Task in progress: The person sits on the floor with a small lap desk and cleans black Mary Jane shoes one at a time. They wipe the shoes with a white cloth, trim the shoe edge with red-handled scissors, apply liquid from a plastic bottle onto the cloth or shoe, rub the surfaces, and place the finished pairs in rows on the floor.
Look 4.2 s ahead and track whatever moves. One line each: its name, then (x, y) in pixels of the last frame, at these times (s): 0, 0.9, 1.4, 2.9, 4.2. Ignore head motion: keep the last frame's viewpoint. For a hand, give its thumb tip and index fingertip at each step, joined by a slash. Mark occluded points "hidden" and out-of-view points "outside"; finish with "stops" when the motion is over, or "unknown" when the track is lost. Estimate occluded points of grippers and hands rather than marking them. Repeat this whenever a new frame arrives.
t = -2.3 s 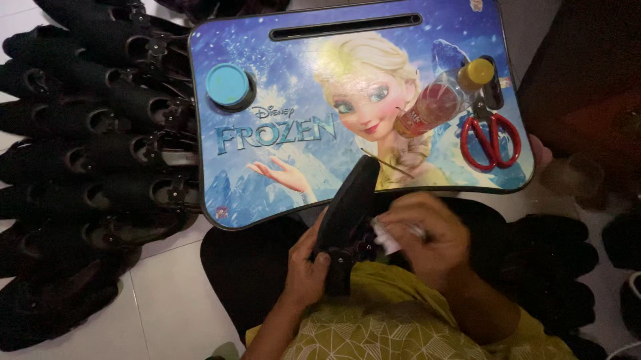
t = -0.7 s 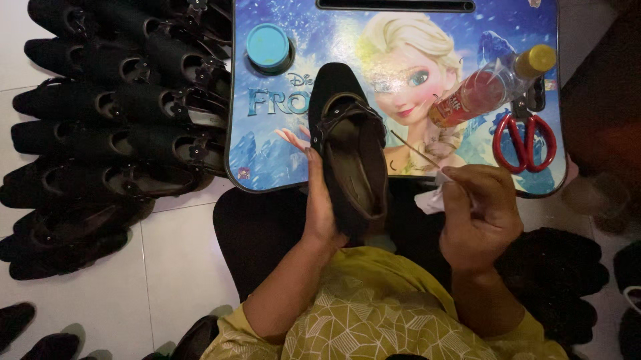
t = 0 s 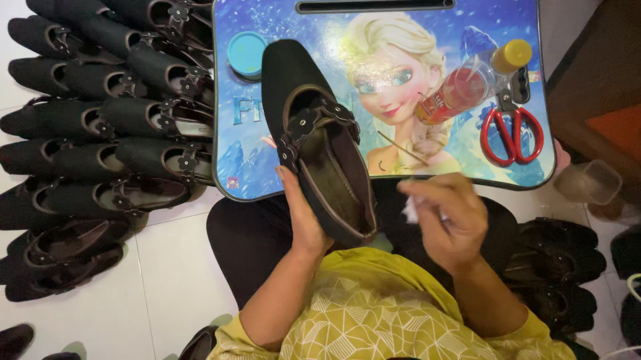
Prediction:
black Mary Jane shoe with flower strap: (317, 143) (289, 147) (312, 159) (279, 144) (275, 156)
small white cloth: (412, 209) (407, 261) (403, 257) (422, 153) (422, 153)
red-handled scissors: (509, 123) (509, 123) (509, 123) (464, 253) (389, 259)
left hand: (277, 170)/(315, 140) (276, 223)/(314, 162) (288, 206)/(325, 168) (244, 167)/(294, 133) (244, 181)/(282, 147)
right hand: (419, 193)/(412, 184) (404, 233)/(400, 235) (408, 238)/(408, 238) (424, 267)/(451, 231) (360, 292)/(393, 266)

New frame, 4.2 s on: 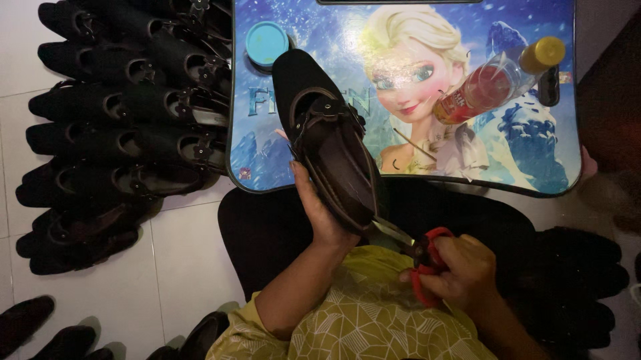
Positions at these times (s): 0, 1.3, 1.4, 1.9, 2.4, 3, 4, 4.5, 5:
black Mary Jane shoe with flower strap: (324, 141) (339, 137) (344, 141) (345, 136) (356, 141) (324, 144) (316, 143) (307, 141) (308, 137)
red-handled scissors: (421, 255) (481, 229) (484, 230) (446, 237) (430, 228) (353, 222) (334, 222) (322, 250) (321, 243)
left hand: (294, 165)/(331, 133) (316, 187)/(353, 163) (317, 187)/(353, 164) (302, 154)/(347, 131) (333, 152)/(350, 143) (325, 226)/(303, 194) (287, 210)/(279, 205) (277, 208)/(270, 205) (271, 202)/(267, 200)
right hand: (402, 283)/(438, 259) (423, 230)/(447, 227) (426, 235)/(449, 231) (428, 256)/(448, 234) (369, 243)/(411, 217) (330, 227)/(364, 212) (332, 242)/(345, 222) (348, 261)/(350, 275) (348, 249)/(349, 268)

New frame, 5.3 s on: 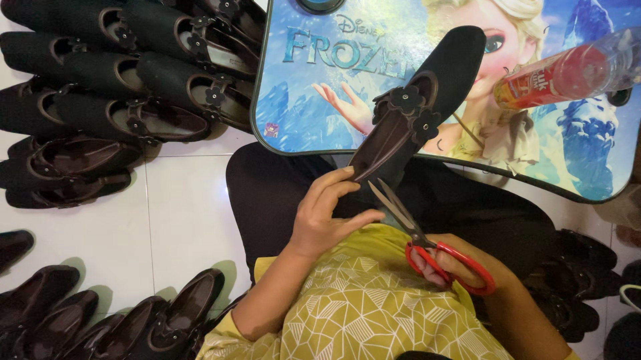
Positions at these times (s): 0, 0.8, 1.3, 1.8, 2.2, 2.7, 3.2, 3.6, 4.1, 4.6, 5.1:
black Mary Jane shoe with flower strap: (415, 112) (415, 112) (414, 114) (423, 118) (424, 115) (428, 108) (396, 95) (405, 102) (411, 107) stops
red-handled scissors: (428, 247) (428, 248) (428, 248) (431, 247) (427, 250) (424, 243) (427, 242) (443, 260) (438, 258) stops
left hand: (378, 213)/(353, 186) (350, 188)/(347, 183) (333, 188)/(332, 186) (372, 205)/(350, 175) (358, 187)/(351, 184) (363, 180)/(354, 175) (368, 184)/(362, 181) (382, 193)/(373, 191) (390, 197)/(382, 195) stops
right hand: (444, 254)/(426, 269) (442, 261)/(424, 270) (443, 257)/(424, 271) (449, 258)/(428, 269) (439, 265)/(422, 272) (439, 247)/(419, 262) (442, 247)/(425, 262) (460, 264)/(432, 262) (456, 262)/(439, 279) (450, 258)/(438, 277) (447, 260)/(442, 277)

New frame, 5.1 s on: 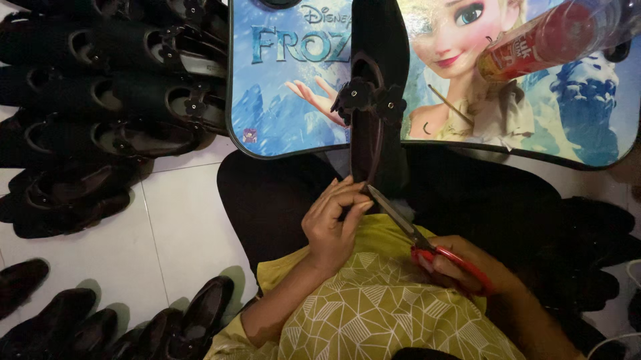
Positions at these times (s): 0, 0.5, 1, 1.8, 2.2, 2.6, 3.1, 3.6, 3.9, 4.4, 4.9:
black Mary Jane shoe with flower strap: (378, 98) (387, 97) (385, 84) (390, 88) (397, 96) (411, 98) (438, 103) (453, 176) (472, 202) (485, 246) (540, 262)
red-handled scissors: (431, 250) (447, 202) (432, 190) (474, 217) (632, 148) (628, 117) (611, 153) stops
left hand: (368, 200)/(361, 198) (382, 212)/(373, 207) (304, 176)/(316, 192) (366, 151)/(364, 159) (372, 157)/(373, 165) (375, 166)/(376, 180) (400, 176)/(407, 171) (386, 190)/(396, 187) (417, 203)/(396, 181) (500, 282)/(438, 209) (524, 330)/(480, 222)
right hand: (437, 259)/(437, 275) (416, 225)/(442, 208) (392, 192)/(428, 185) (448, 204)/(480, 183) (622, 172)/outside outside (419, 218)/(441, 168) (493, 277)/(509, 236) (562, 315)/(499, 224) (512, 345)/(529, 304) outside/(592, 351)

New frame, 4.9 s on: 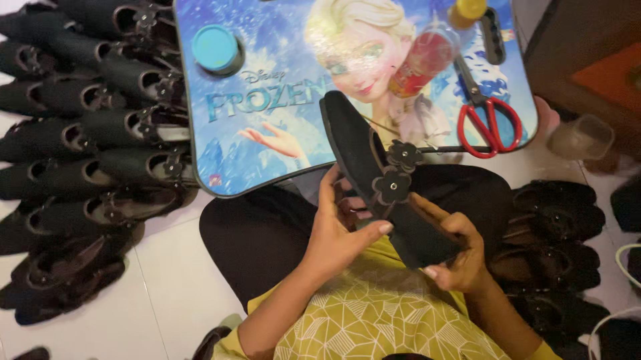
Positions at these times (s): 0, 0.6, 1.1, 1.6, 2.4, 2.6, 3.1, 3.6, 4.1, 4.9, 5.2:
black Mary Jane shoe with flower strap: (389, 182) (570, 318) outside outside hidden hidden hidden hidden hidden hidden hidden
black Mary Jane shoe with flower strap: (206, 338) (206, 338) (206, 338) (206, 338) (206, 338) (206, 338) (206, 338) outside outside (211, 359) (216, 352)
left hand: (384, 229)/(344, 165) (373, 191)/(366, 193) (370, 186)/(359, 194) (365, 203)/(359, 205) (155, 333)/(152, 336) outside outside outside outside (164, 359)/outside outside
right hand: (430, 266)/(442, 238) (501, 340)/(525, 355) outside outside (424, 236)/(432, 232) (385, 133)/(391, 125) (276, 121)/(276, 116) (329, 162)/(321, 149) (322, 164)/(312, 156) (301, 139)/(293, 127) (268, 115)/(260, 108)

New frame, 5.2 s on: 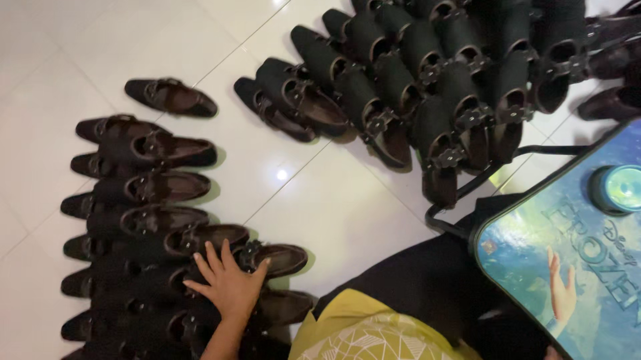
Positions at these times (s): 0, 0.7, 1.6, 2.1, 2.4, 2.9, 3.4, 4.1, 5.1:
black Mary Jane shoe with flower strap: (250, 265) (331, 232) (499, 258) (488, 252) (465, 245) (495, 263) (503, 265) (494, 279) (474, 275)
left hand: (264, 267)/(224, 245) (386, 297)/(416, 281) outside outside (530, 339)/(545, 312) outside outside outside outside/(592, 355)
right hand: (585, 281)/(572, 258) outside outside outside outside outside outside outside outside

